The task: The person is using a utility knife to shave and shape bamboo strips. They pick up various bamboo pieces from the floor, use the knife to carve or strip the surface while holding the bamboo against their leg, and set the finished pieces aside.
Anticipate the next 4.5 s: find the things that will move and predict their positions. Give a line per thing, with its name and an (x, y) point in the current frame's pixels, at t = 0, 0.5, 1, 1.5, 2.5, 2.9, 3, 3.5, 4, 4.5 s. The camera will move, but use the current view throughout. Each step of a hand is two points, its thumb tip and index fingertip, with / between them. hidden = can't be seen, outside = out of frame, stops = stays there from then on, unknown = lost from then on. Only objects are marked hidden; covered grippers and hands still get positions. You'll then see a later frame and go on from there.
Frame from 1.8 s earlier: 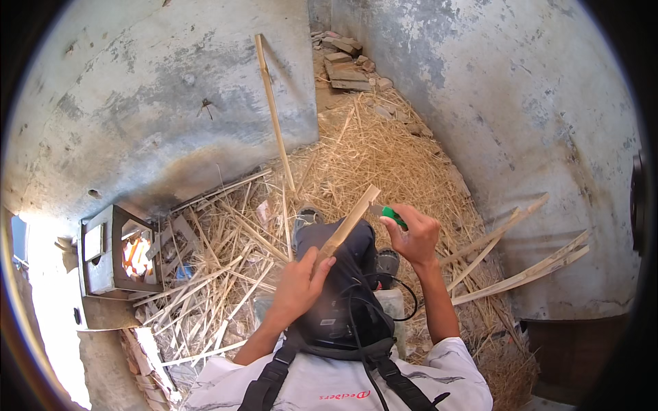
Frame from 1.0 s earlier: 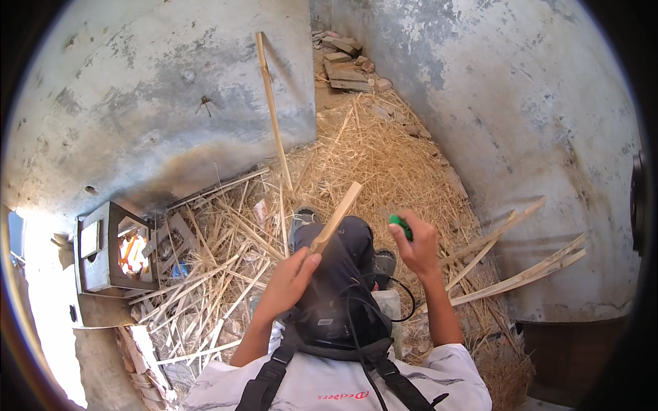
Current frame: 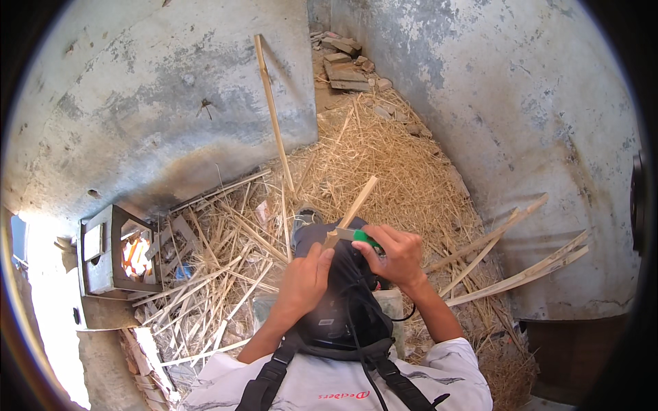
green utility knife: (361, 237) (384, 235) (361, 243) (380, 227) (369, 232) (391, 210) (455, 179) (429, 203) (504, 201) (519, 210)
shaved pale bamboo strip: (343, 223) (339, 231) (344, 223) (342, 224) (337, 232) (333, 238) (339, 266) (352, 224) (387, 201) (403, 183)
left hand: (330, 252)/(322, 259) (328, 260)/(314, 265) (336, 254)/(318, 258) (332, 258)/(314, 261) (328, 263)/(317, 269) (325, 271)/(316, 275) (325, 289)/(315, 292) (365, 230)/(346, 225) (243, 224)/(235, 218) (259, 316)/(257, 321)
right hand: (363, 235)/(372, 225) (377, 236)/(385, 226) (355, 249)/(365, 238) (384, 216)/(394, 210) (362, 237)/(373, 227) (394, 200)/(401, 193) (445, 172)/(446, 170) (411, 192)/(402, 184) (513, 176)/(507, 164) (533, 184)/(528, 173)

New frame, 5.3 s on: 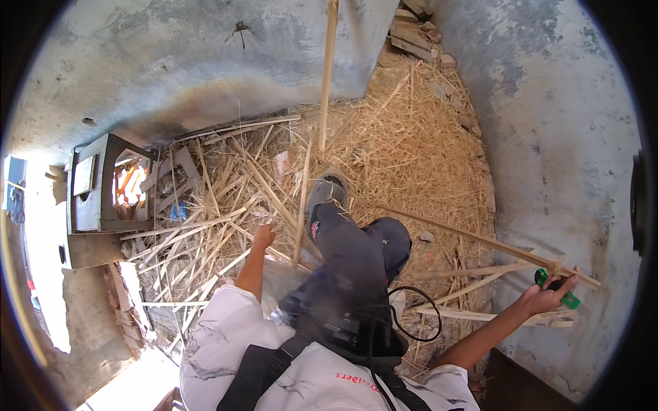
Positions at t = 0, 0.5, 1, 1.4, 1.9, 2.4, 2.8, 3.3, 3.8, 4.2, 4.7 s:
green utility knife: (559, 291) (550, 296) (546, 315) (543, 317) (540, 313) (540, 313) (543, 320) (545, 324) (543, 319) (549, 301) (511, 118)
shaved pale bamboo strip: (488, 242) (480, 247) (492, 261) (494, 266) (495, 264) (494, 267) (496, 273) (499, 283) (496, 280) (502, 261) (453, 142)
narrow whitish bamboo strip: (228, 268) (196, 253) (179, 317) (200, 364) (132, 297) (189, 300) (189, 300) hidden hidden hidden hidden
dark curved bamboo strip: (303, 199) (303, 199) (303, 199) (303, 199) (303, 199) (303, 199) (303, 199) (293, 193) (227, 189) (172, 189) (180, 201)
left hand: (273, 232)/(273, 225) (221, 195)/(227, 194) (207, 171)/(210, 160) (213, 160)/(217, 151) (190, 211)/(191, 202) (229, 270)/(225, 269) (277, 229)/(272, 223) (297, 231)/(297, 237) (270, 216)/(273, 210) (233, 207)/(235, 200) (241, 224)/(241, 226)
right hand: (576, 279)/(577, 267) (568, 287)/(569, 274) (564, 308)/(567, 295) (561, 311)/(565, 297) (558, 308)/(560, 294) (559, 307)/(560, 294) (561, 314)/(563, 301) (562, 316)/(564, 303) (558, 311)/(560, 298) (562, 283)/(563, 270) (493, 101)/(486, 92)

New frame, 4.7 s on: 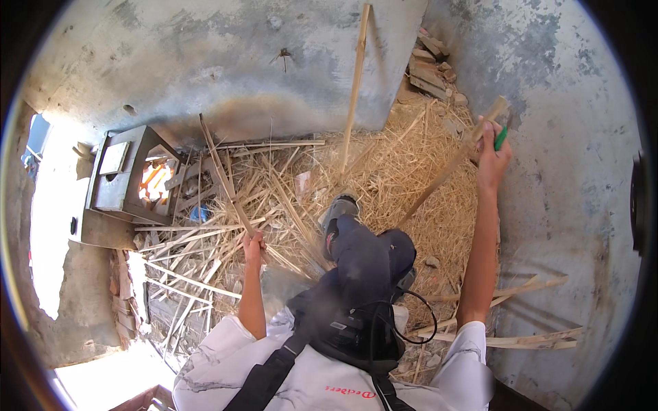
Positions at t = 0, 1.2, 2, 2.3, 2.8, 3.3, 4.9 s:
green utility knife: (502, 137) (450, 84) (444, 260) (440, 264) (443, 270) (440, 286) (453, 267)
shaved pale bamboo strip: (454, 162) (402, 102) stops
dark curved bamboo strip: (223, 177) (263, 177) (269, 177) (250, 178) (240, 181) (250, 168) (195, 106)
wide yellowish bamboo strip: (291, 209) (291, 209) (291, 209) (284, 196) (279, 188) (278, 188) (234, 118)
thin bamboo sliver: hidden hidden hidden hidden hidden (278, 168) (273, 111)
left hand: (258, 231)/(258, 233) (300, 233)/(288, 234) (302, 228)/(290, 226) (295, 226)/(287, 224) (289, 217)/(282, 215) (292, 211)/(286, 208) (223, 204)/(222, 200)
right hand: (485, 122)/(481, 116) (439, 82)/(437, 77) (434, 258)/(432, 254) (430, 263)/(429, 258) (434, 266)/(433, 261) (433, 280)/(429, 276) (443, 264)/(441, 257)

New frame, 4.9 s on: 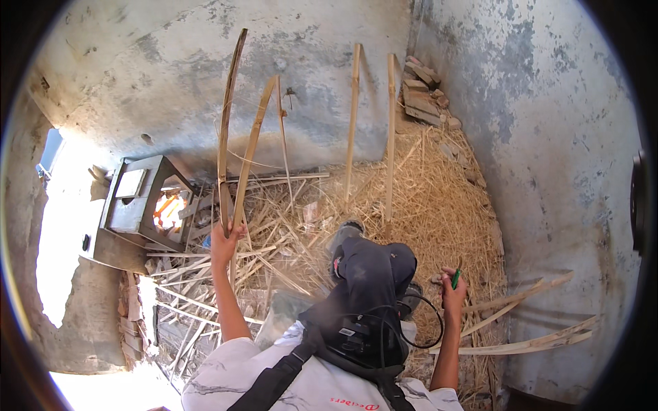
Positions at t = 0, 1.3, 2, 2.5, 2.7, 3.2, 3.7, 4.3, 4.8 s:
green utility knife: (455, 277) (376, 137) (556, 113) (515, 133) (351, 160) (374, 196) (455, 233) (468, 251) (493, 283)
dark curved bamboo strip: (223, 134) (216, 105) (170, 158) (103, 144) (67, 157) (95, 156) (373, 135) (368, 134) (309, 118)
wide yellowish bamboo strip: (251, 149) (269, 145) (188, 185) (148, 159) (101, 162) (149, 160) (435, 216) (433, 242) (452, 272)
thin bamboo sliver: (284, 144) (352, 99) (530, 127) (448, 125) (294, 161) hidden hidden hidden hidden
left hand: (239, 227)/(238, 224) (237, 248)/(224, 247) (200, 250)/(199, 250) (167, 244)/(167, 240) (135, 260)/(136, 251) (158, 260)/(158, 258) (331, 268)/(321, 260) (312, 233)/(319, 242) (296, 199)/(306, 195)
right hand: (445, 275)/(443, 269) (358, 124)/(345, 130) (542, 96)/(533, 91) (527, 112)/(519, 106) (359, 133)/(347, 134) (362, 176)/(345, 169) (455, 214)/(448, 207) (451, 236)/(451, 233) (484, 269)/(488, 261)

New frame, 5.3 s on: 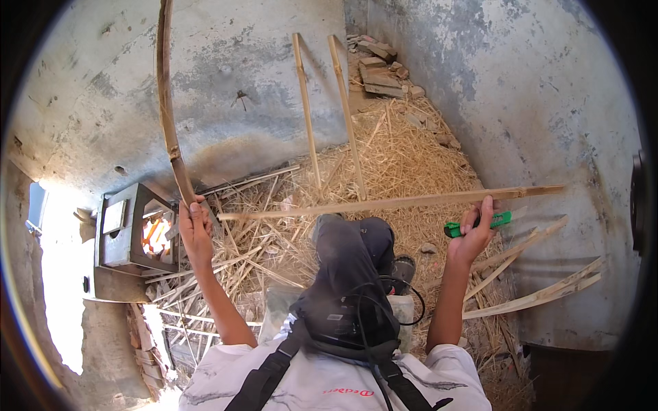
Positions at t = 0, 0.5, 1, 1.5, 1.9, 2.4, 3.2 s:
green utility knife: (483, 223) (438, 137) (391, 114) (348, 92) (346, 91) (396, 155) (442, 198)
dark curved bamboo strip: (167, 113) (192, 114) (194, 112) (185, 123) (183, 125) (237, 109) (411, 185)
wide yellowish bamboo strip: (396, 203) (414, 120) (368, 119) (338, 110) (337, 110) (340, 118) (340, 118)
left hand: (196, 204)/(205, 199) (204, 219)/(212, 216) (208, 219)/(217, 217) (202, 226)/(210, 224) (203, 227)/(211, 224) (235, 221)/(248, 220) (304, 263)/(309, 257)
right hand: (491, 197)/(486, 197) (419, 126)/(422, 121) (373, 113)/(378, 110) (337, 95)/(341, 90) (341, 92)/(346, 89) (386, 141)/(380, 141) (426, 180)/(420, 181)

